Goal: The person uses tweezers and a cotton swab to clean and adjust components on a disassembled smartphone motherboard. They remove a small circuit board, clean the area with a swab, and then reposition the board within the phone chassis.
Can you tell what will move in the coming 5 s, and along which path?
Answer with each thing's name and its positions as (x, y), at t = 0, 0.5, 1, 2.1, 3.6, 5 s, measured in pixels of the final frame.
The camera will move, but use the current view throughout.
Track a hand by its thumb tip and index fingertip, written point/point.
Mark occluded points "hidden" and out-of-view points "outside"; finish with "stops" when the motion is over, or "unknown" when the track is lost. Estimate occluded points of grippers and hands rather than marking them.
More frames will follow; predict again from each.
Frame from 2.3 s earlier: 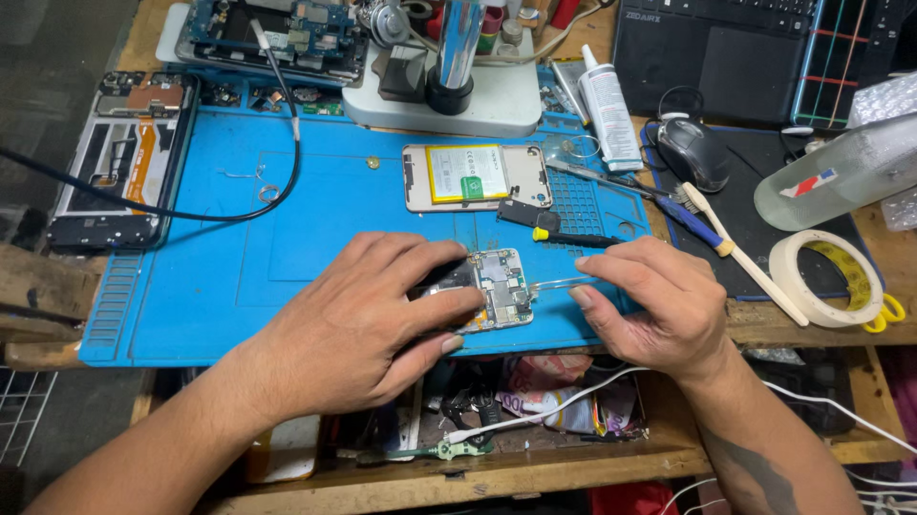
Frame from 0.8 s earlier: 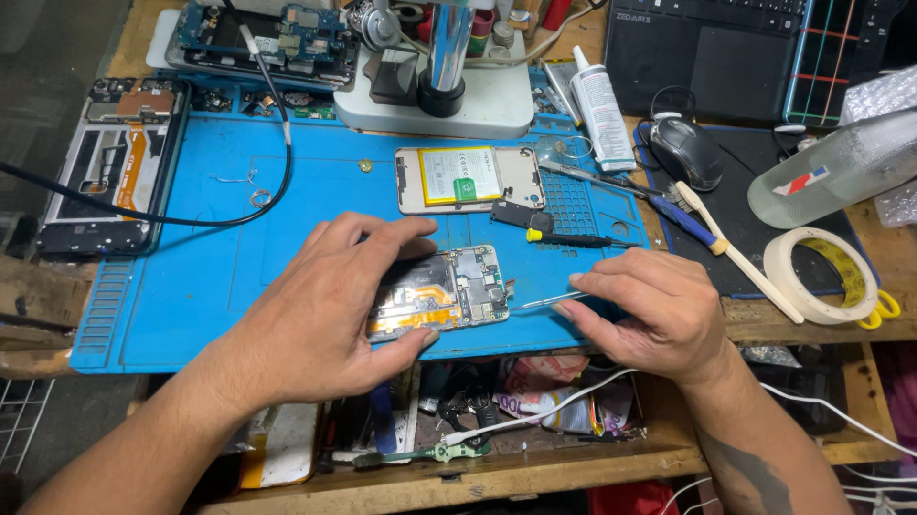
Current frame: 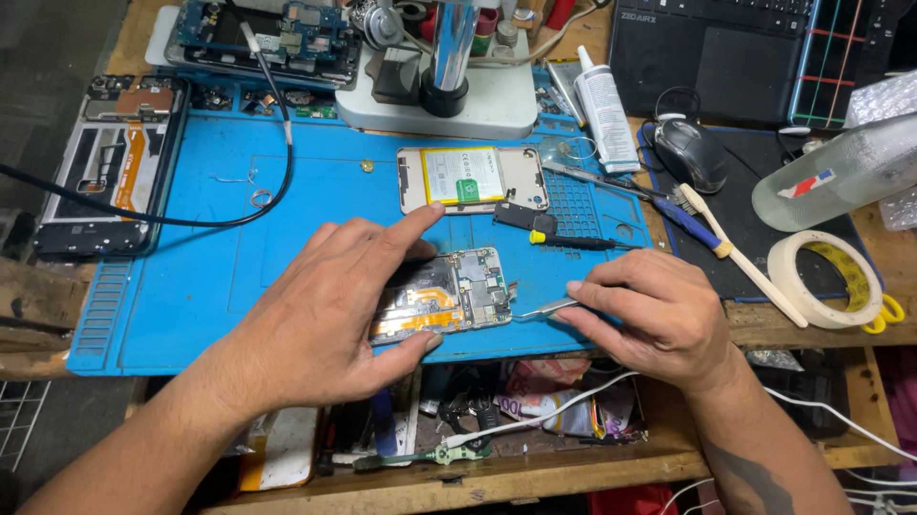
curved metal tweezers: (565, 303) (569, 304) (585, 281) (560, 274) (555, 280) (559, 272)
left hand: (427, 342)/(437, 205) (426, 342)/(432, 205) (434, 346)/(445, 225) (434, 356)/(445, 232) (433, 354)/(442, 235) (433, 354)/(441, 241)
right hand: (559, 313)/(576, 292) (562, 312)/(577, 288) (583, 283)/(603, 266) (567, 286)/(565, 263) (561, 290)/(565, 269) (566, 278)/(573, 267)

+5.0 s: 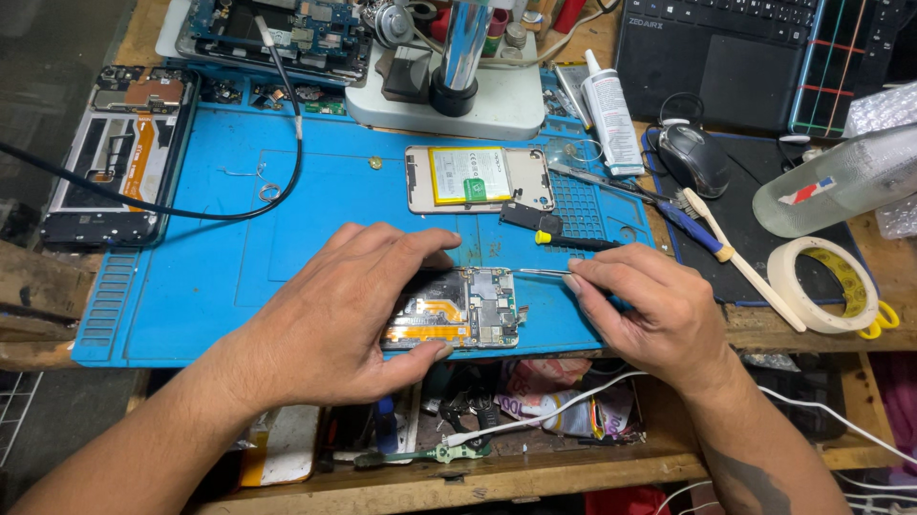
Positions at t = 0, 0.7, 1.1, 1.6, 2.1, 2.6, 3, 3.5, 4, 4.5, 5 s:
curved metal tweezers: (565, 273) (560, 279) (558, 282) (573, 301) (575, 311) (571, 310) (568, 313) (572, 314) (568, 317) stops
right hand: (571, 280)/(578, 269) (565, 291)/(570, 272) (562, 294)/(568, 272) (581, 300)/(581, 283) (576, 311)/(584, 294) (569, 314)/(579, 297) (567, 320)/(580, 306) (570, 318)/(578, 300) (566, 319)/(573, 304) stops

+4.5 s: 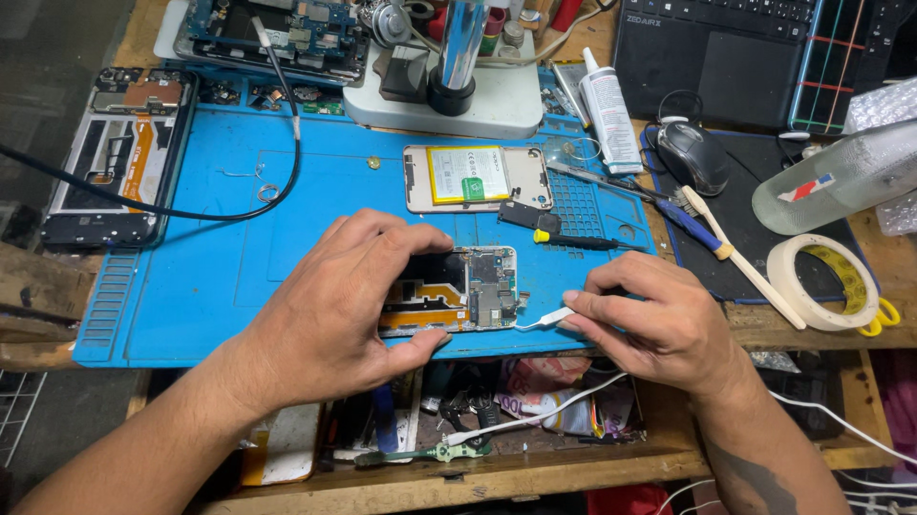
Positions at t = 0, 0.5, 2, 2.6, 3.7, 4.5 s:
left hand: (439, 338)/(442, 243) (437, 338)/(440, 241) (437, 338)/(441, 246) (437, 337)/(440, 246) (434, 334)/(430, 238) (445, 376)/(461, 334)

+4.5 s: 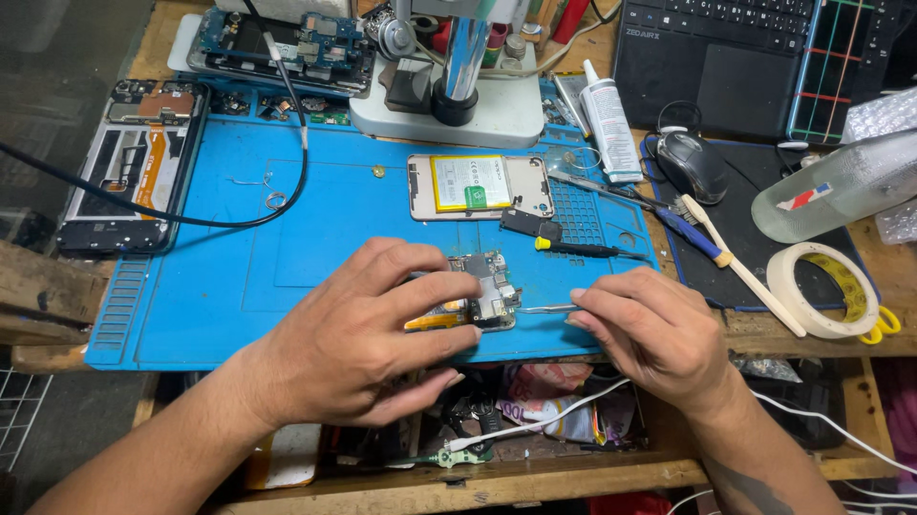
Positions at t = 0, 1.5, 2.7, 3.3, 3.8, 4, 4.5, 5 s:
curved metal tweezers: (569, 308) (559, 239) (532, 149) (534, 144) (537, 142) (538, 140) (548, 129) (542, 127)
small phone motherboard: (489, 286) (490, 239) (478, 221) (478, 219) (478, 219) (479, 218) (481, 203) (481, 198)
left hand: (448, 379)/(464, 338) (439, 354)/(475, 242) (440, 345)/(431, 211) (439, 342)/(433, 223) stops
right hand: (570, 311)/(581, 293) (510, 232)/(518, 216) (493, 183)/(496, 191) (490, 177)/(495, 190) (494, 176)/(501, 191) (495, 177)/(501, 190) (503, 165)/(508, 182) (499, 159)/(504, 162)

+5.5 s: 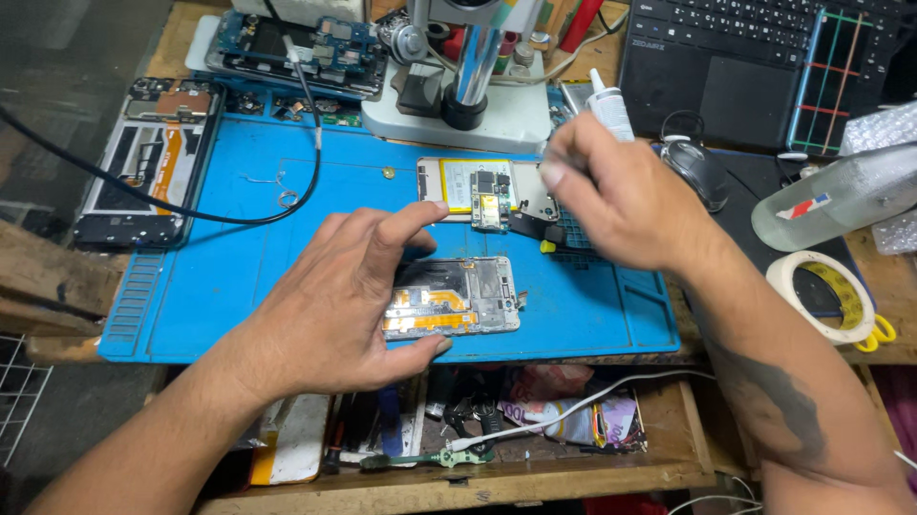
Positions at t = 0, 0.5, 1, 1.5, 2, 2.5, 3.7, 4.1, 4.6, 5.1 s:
opened phone chassis with orange flex cable: (441, 296) (436, 295) (442, 298) (462, 293) stops
curved metal tweezers: (553, 149) (633, 270) (607, 258) (571, 258) (559, 260) (558, 261) (559, 262) (556, 258) (577, 253) (553, 305)
left hand: (438, 340)/(437, 203) (395, 301)/(363, 237) (417, 344)/(430, 225) (431, 338)/(443, 237) (433, 342)/(440, 242) (432, 340)/(442, 243) (432, 341)/(439, 244) (434, 342)/(441, 245) (433, 343)/(435, 236) (432, 344)/(424, 216)
right hand: (551, 172)/(560, 160) (619, 277)/(619, 241) (614, 265)/(614, 243) (571, 265)/(576, 243) (567, 275)/(563, 252) (567, 276)/(561, 253) (572, 276)/(566, 252) (569, 276)/(564, 252) (583, 262)/(585, 238) (555, 307)/(562, 293)

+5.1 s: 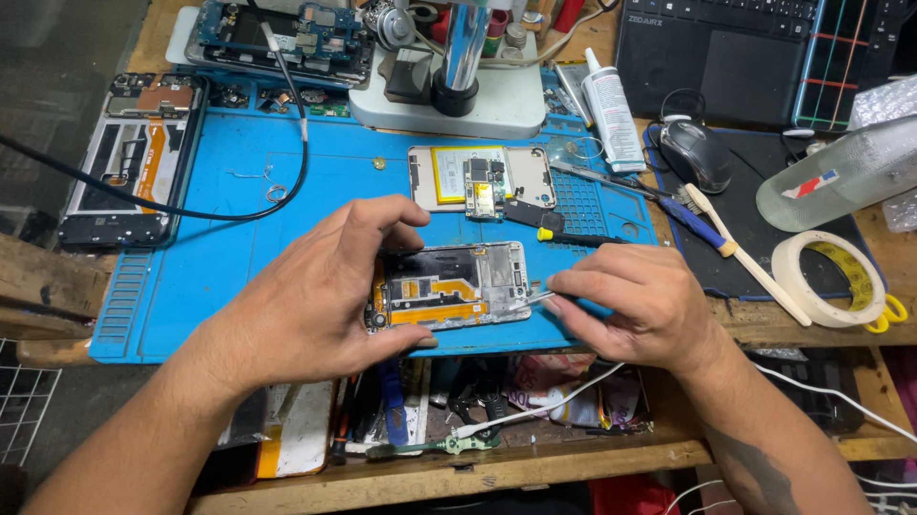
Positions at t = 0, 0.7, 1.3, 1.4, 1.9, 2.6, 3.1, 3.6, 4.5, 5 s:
curved metal tweezers: (546, 296) (549, 296) (543, 307) (542, 307) (541, 304) (544, 301) (624, 278) stops
slim metal blade tool: (605, 179) (605, 179) (605, 179) (605, 179) (605, 179) (605, 179) (605, 179) (594, 177) (597, 182) (551, 319)
left hand: (427, 340)/(413, 211) (429, 341)/(409, 217) (427, 338)/(413, 208) (426, 338)/(413, 208) (425, 338)/(415, 210) (427, 338)/(417, 212) (426, 326)/(406, 210) (429, 326)/(414, 216) (433, 331)/(425, 224) (433, 324)/(426, 225)
right hand: (551, 299)/(557, 283) (552, 300)/(563, 281) (546, 309)/(557, 295) (545, 308)/(557, 296) (542, 309)/(556, 296) (546, 308)/(560, 295) (756, 217)/(762, 203) (605, 191)/(602, 171) (601, 188)/(605, 174) (550, 335)/(556, 303)

